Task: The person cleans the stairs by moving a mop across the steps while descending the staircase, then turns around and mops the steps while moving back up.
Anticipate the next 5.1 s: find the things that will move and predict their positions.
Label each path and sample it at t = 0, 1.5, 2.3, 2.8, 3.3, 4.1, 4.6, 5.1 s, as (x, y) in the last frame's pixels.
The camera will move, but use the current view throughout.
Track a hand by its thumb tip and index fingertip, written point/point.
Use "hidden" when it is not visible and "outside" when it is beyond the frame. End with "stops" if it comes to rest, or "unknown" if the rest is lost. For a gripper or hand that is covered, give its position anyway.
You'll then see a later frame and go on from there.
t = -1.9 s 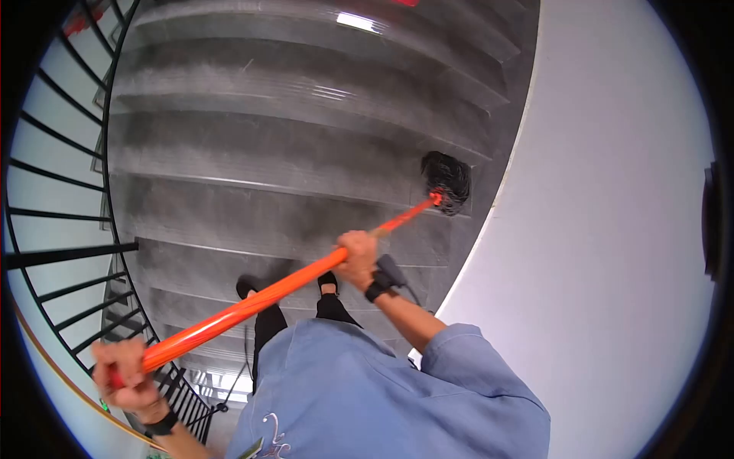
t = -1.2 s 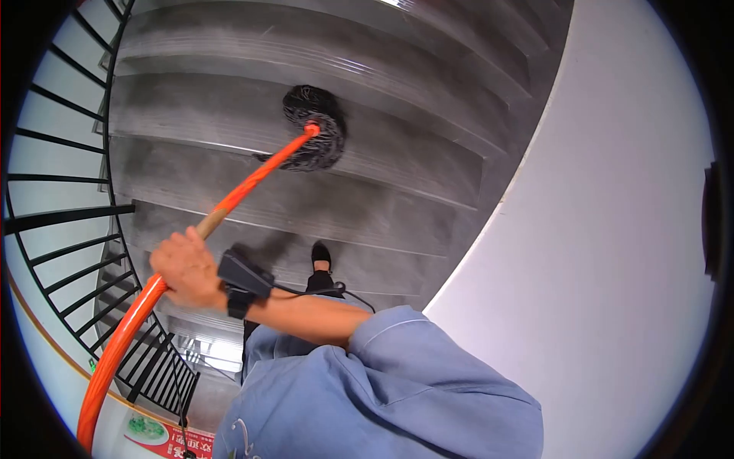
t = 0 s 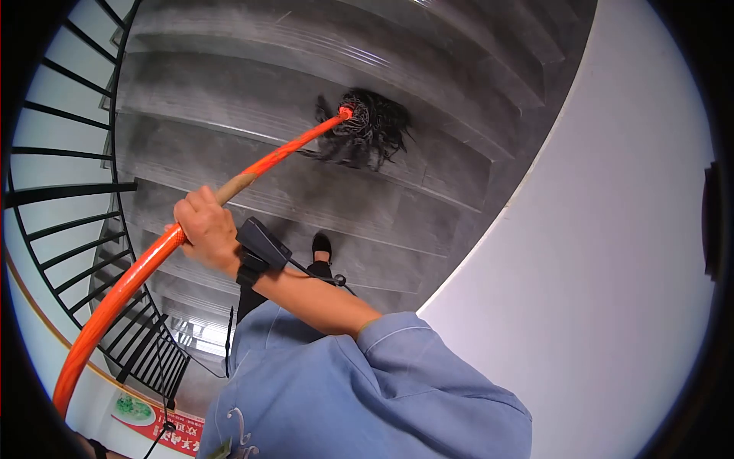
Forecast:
orange-handled string mop: (233, 188) (37, 234) hidden (243, 174) (224, 160) (210, 150) (241, 135) (132, 91)
right hand: (173, 227)/(185, 220) (77, 233)/(70, 222) (158, 371)/(153, 355) (550, 357)/(536, 362) unknown

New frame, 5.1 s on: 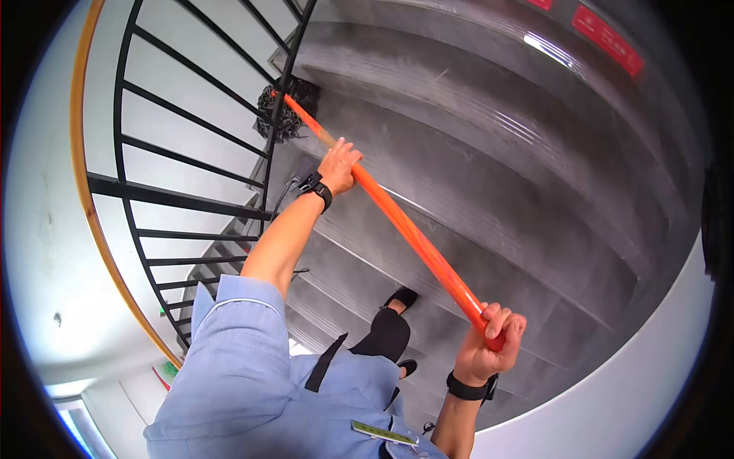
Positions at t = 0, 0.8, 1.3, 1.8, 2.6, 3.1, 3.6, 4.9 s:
orange-handled string mop: (335, 146) (533, 437) outside (480, 457) (258, 294) (344, 354) (426, 395) (458, 411)
left hand: (355, 170)/(356, 158) (515, 454)/(519, 449) outside/(546, 457) outside (309, 276)/(301, 275) unknown
right hand: (519, 325)/(508, 328) outside unknown

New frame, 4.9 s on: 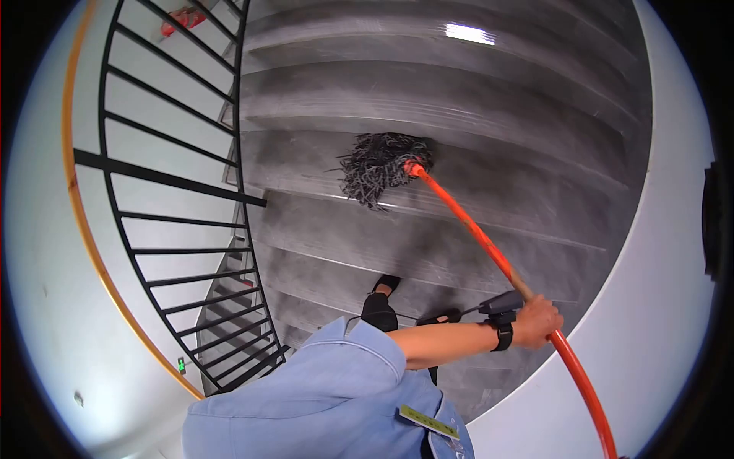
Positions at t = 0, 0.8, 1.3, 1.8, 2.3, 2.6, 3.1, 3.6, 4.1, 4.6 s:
orange-handled string mop: (522, 288) (342, 218) (566, 319) (638, 372) (553, 378) (471, 342) (477, 307) (627, 351) (638, 349) (495, 310)
left hand: (545, 336)/(545, 331) (318, 207)/(315, 196) (558, 348)/(560, 343) (604, 355)/(608, 348) (536, 412)/(538, 407) (477, 364)/(465, 354) (451, 303)/(439, 302) (597, 362)/(596, 358) (606, 372)/(606, 363) (512, 347)/(508, 341)

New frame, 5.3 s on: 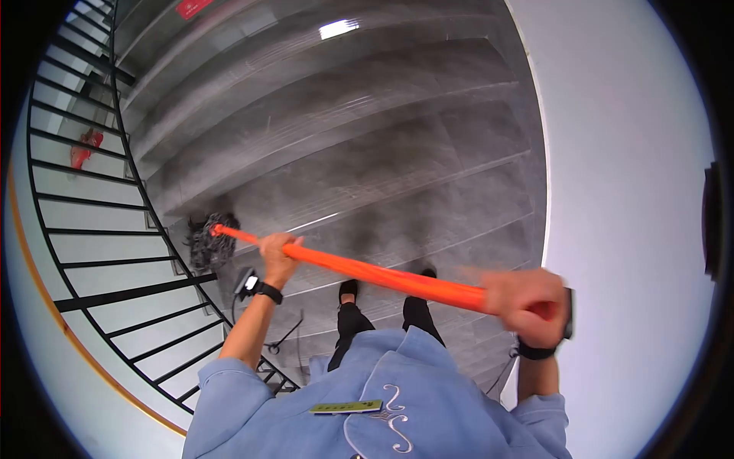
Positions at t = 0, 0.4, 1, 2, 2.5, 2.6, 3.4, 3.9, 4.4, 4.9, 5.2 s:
orange-handled string mop: (264, 243) (509, 200) (575, 186) (124, 253) (163, 344) (176, 340) (406, 179) (389, 214) (226, 318) (248, 313) (425, 229)
left hand: (302, 241)/(294, 244) (527, 228)/(519, 229) (578, 221)/(572, 213) (104, 297)/(79, 261) unknown

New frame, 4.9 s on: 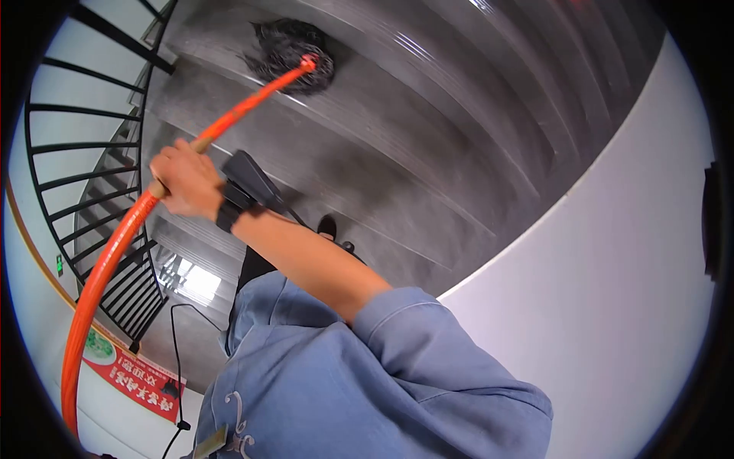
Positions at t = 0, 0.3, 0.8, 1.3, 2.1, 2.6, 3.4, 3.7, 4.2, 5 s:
orange-handled string mop: (200, 143) (442, 238) (470, 260) (171, 293) (210, 355) (468, 327) (200, 323) (120, 299) (233, 334) (390, 326)
right hand: (162, 191)/(165, 180) (412, 220)/(421, 221) (449, 228)/(455, 231) (205, 204)/(205, 203) (185, 348)/(193, 340) (427, 284)/(435, 288) (186, 336)/(185, 338) (136, 280)/(133, 280) (213, 353)/(214, 352) (402, 294)/(405, 293)

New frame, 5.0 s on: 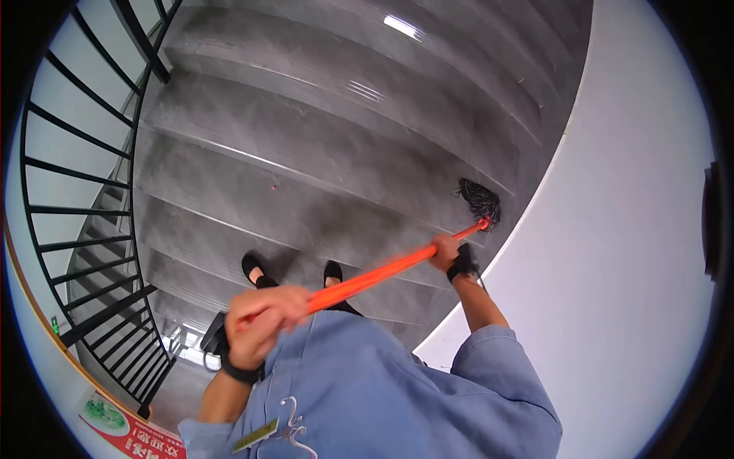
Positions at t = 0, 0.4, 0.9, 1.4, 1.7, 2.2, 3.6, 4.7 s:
orange-handled string mop: (434, 249) (220, 245) (366, 239) (480, 231) (402, 233) (233, 246) (87, 290) (111, 201)
right hand: (429, 249)/(432, 247) (187, 283)/(189, 277) unknown

